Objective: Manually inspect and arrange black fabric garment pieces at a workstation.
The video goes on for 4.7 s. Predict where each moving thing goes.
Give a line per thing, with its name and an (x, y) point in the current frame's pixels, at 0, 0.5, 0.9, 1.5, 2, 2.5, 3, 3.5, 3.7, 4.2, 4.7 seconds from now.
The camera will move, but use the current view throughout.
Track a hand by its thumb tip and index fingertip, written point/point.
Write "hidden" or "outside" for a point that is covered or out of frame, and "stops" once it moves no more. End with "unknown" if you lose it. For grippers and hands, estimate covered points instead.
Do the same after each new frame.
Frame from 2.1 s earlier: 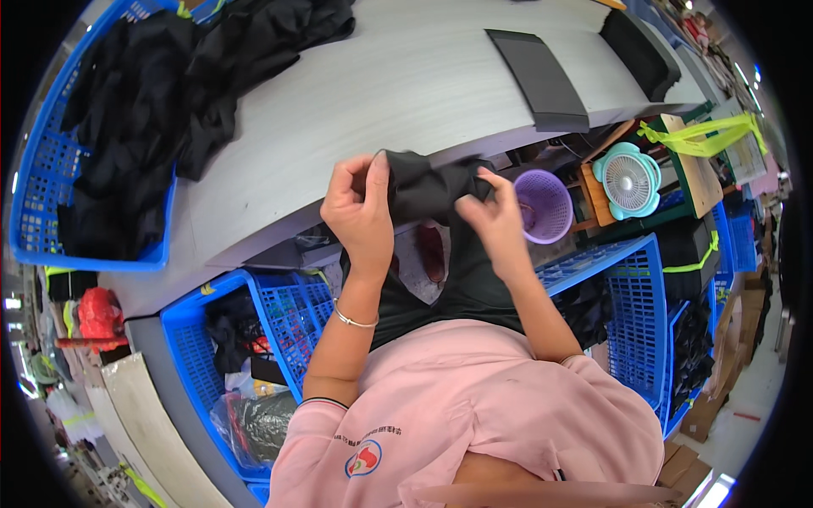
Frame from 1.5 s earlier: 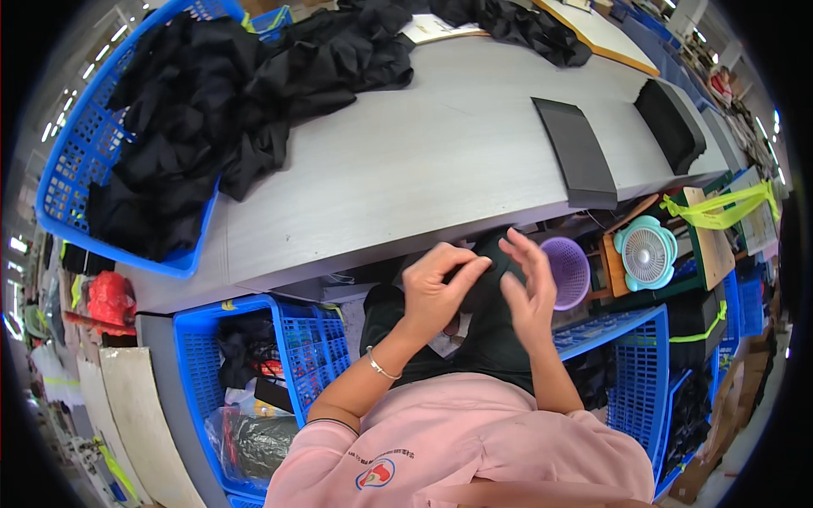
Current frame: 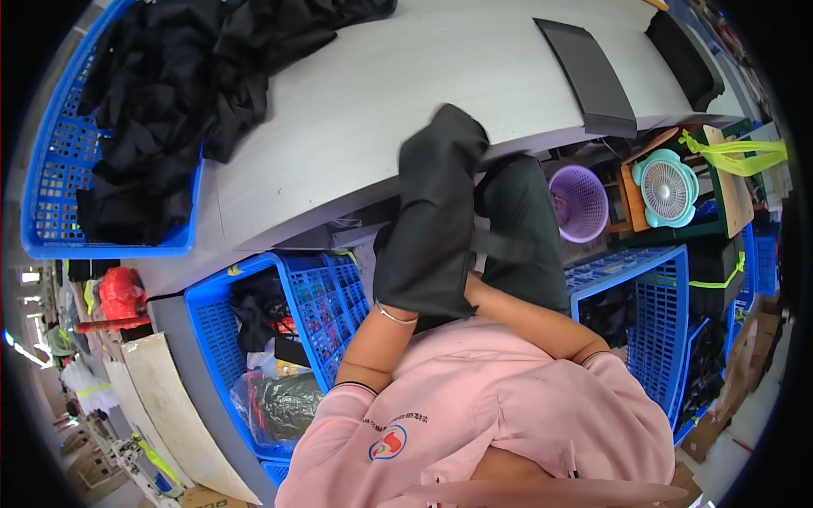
black fabric pouch with loop strap: (432, 216) (420, 254) (416, 243) (420, 217) (412, 215) (442, 106) (439, 102) (432, 107) (431, 112) (458, 103) (427, 87)
left hand: (451, 243)/(466, 238) (460, 234)/(464, 221) (430, 245)/(430, 224) (451, 238)/(447, 200) (430, 224)/(425, 193) (414, 184)/(414, 171) (414, 132)/(426, 127) (470, 180)/(464, 169) (459, 191)/(452, 176) (425, 139)/(426, 126) (448, 131)/(442, 123)
right hand: (426, 266)/(419, 266) (469, 205)/(476, 192) (491, 175)/(481, 195) (478, 197)/(477, 151) (498, 238)/(495, 228) (523, 58)/(520, 60) (465, 130)/(466, 121) (472, 137)/(472, 119) (488, 131)/(480, 120) (466, 175)/(475, 168) (492, 127)/(497, 130)

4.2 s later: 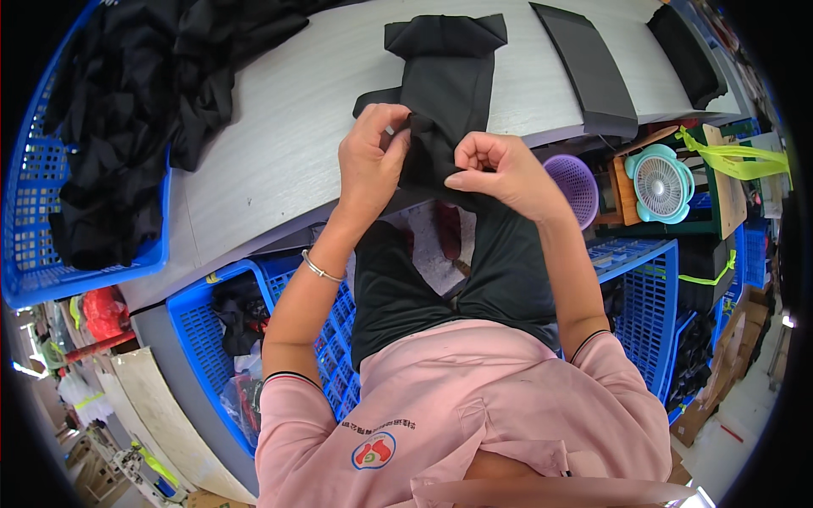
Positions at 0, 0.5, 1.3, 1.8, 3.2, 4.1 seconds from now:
black fabric pouch with loop strap: (445, 99) (407, 80) (411, 68) (411, 68) (443, 75) (497, 128)
dark gray stiffener sheet: (588, 70) (588, 70) (585, 64) (532, 148) (479, 200) (506, 225)
left hand: (406, 138)/(406, 124) (433, 132)/(425, 123) (420, 168)/(415, 152) (494, 206)/(501, 163) (458, 166)/(506, 141) (474, 216)/(483, 177)
right hand: (452, 181)/(462, 173) (482, 126)/(488, 127) (575, 87)/(585, 84) (558, 225)/(560, 217) (490, 192)/(484, 155) (535, 155)/(511, 138)

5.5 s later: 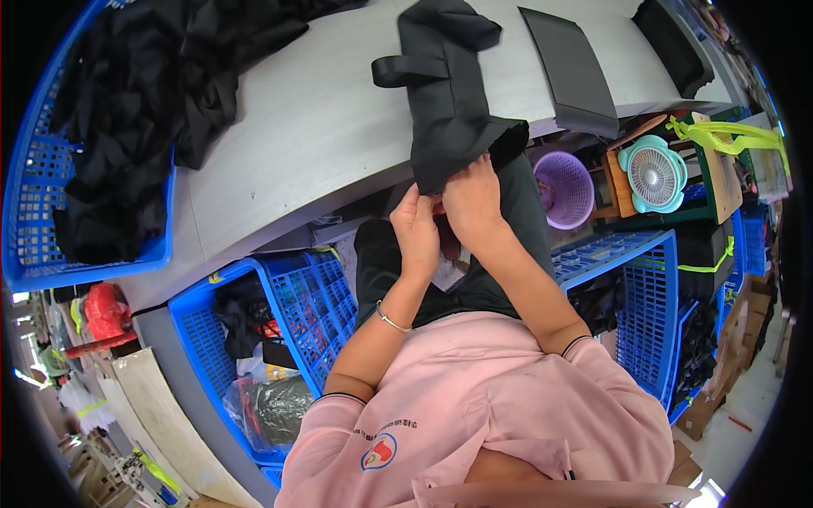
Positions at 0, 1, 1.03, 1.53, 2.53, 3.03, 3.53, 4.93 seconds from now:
black fabric pouch with loop strap: (450, 97) (456, 118) (458, 118) (440, 180) (520, 229) (605, 313) hidden hidden
black fabric pouch with loop strap: hidden hidden hidden hidden hidden hidden (262, 28) (479, 175)
left hand: (427, 190)/(438, 176) (427, 216)/(424, 206) (427, 224)/(425, 215) (429, 214)/(421, 194) (489, 226)/(491, 210) (495, 231)/(498, 216) (304, 61)/(299, 48) (502, 265)/(502, 261)
right hand: (441, 177)/(436, 148) (442, 196)/(443, 179) (443, 198)/(444, 180) (529, 216)/(524, 216) (550, 236)/(557, 229) (629, 320)/(630, 323) (605, 258)/(623, 247) (482, 177)/(462, 166)

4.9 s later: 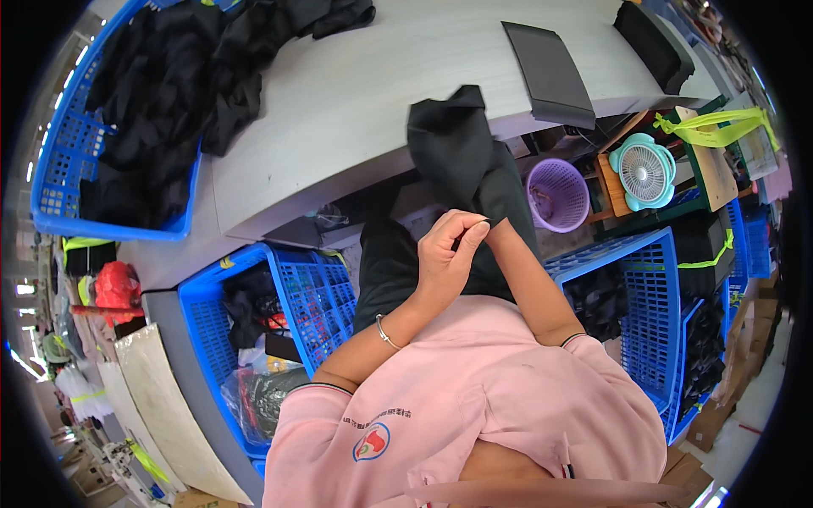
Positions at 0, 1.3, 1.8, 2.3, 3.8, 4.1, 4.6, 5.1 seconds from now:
black fabric pouch with loop strap: (460, 152) (415, 158) (457, 201) (480, 214) (419, 197) (384, 185) (398, 87) (422, 98)
left hand: (483, 228)/(484, 226) (371, 82)/(383, 90) (411, 132)/(426, 136) (475, 165)/(501, 172) (447, 176)/(439, 133) (399, 190)/(400, 162) (385, 155)/(381, 140) (391, 92)/(415, 93)
right hand: (464, 156)/(448, 150) (486, 222)/(480, 218) (461, 136)/(455, 142) (403, 207)/(405, 212) (474, 172)/(476, 131) (467, 182)/(467, 175) (460, 53)/(463, 42) (440, 104)/(435, 103)

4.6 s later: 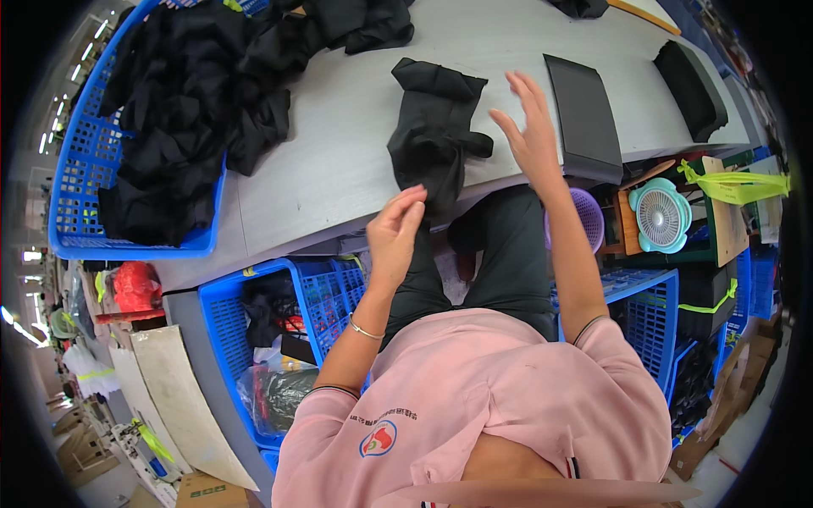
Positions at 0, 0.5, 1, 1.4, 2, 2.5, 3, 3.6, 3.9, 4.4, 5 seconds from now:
black fabric pouch with loop strap: (433, 131) (457, 145) (453, 142) (448, 118) (443, 106) (445, 91) (444, 86) (444, 86) (444, 86) (439, 90) (502, 141)
dark gray stiffener sheet: (584, 117) (584, 117) (584, 117) (584, 117) (584, 117) (583, 108) (606, 92) (457, 188) (458, 207) (478, 199) hidden
left hand: (415, 203)/(412, 185) (427, 137)/(449, 136) (444, 164)/(446, 143) (414, 150)/(412, 128) (407, 146)/(412, 116) (413, 140)/(393, 115) (491, 192)/(489, 168) (482, 208)/(485, 185) (482, 218)/(486, 203) (421, 149)/(430, 130) (481, 231)/(476, 181)
right hand: (502, 108)/(506, 94) (473, 153)/(469, 148) (488, 143)/(480, 146) (491, 147)/(493, 131) (509, 130)/(508, 115) (550, 129)/(570, 120) (598, 129)/(603, 119) (517, 240)/(519, 234) (494, 256)/(497, 227) (501, 230)/(505, 203) (503, 175)/(506, 155)

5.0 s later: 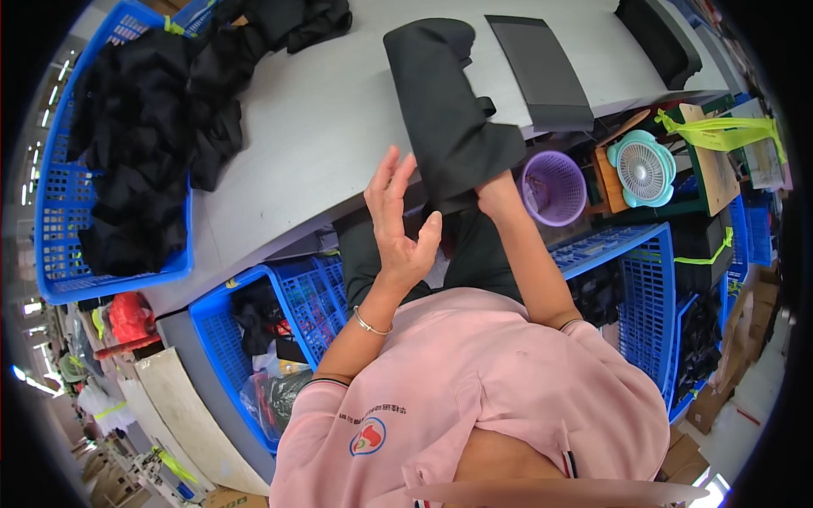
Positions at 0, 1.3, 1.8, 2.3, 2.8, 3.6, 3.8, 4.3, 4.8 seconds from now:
black fabric pouch with loop strap: (447, 114) (447, 123) (448, 117) (433, 111) (421, 110) (414, 168) (422, 177) (439, 209) (436, 219)
left hand: (435, 212)/(417, 161) (430, 213)/(439, 171) (412, 201)/(408, 170) (408, 196)/(411, 180) (427, 199)/(430, 192) (397, 191)/(409, 181) (407, 195)/(411, 180) (413, 220)/(414, 200) (419, 224)/(422, 204)
right hand: (456, 150)/(458, 128) (481, 152)/(470, 138) (443, 169)/(448, 141) (428, 178)/(423, 155) (419, 188)/(416, 172) (432, 244)/(434, 235) (459, 237)/(457, 227) (470, 205)/(465, 191) (472, 202)/(463, 199)

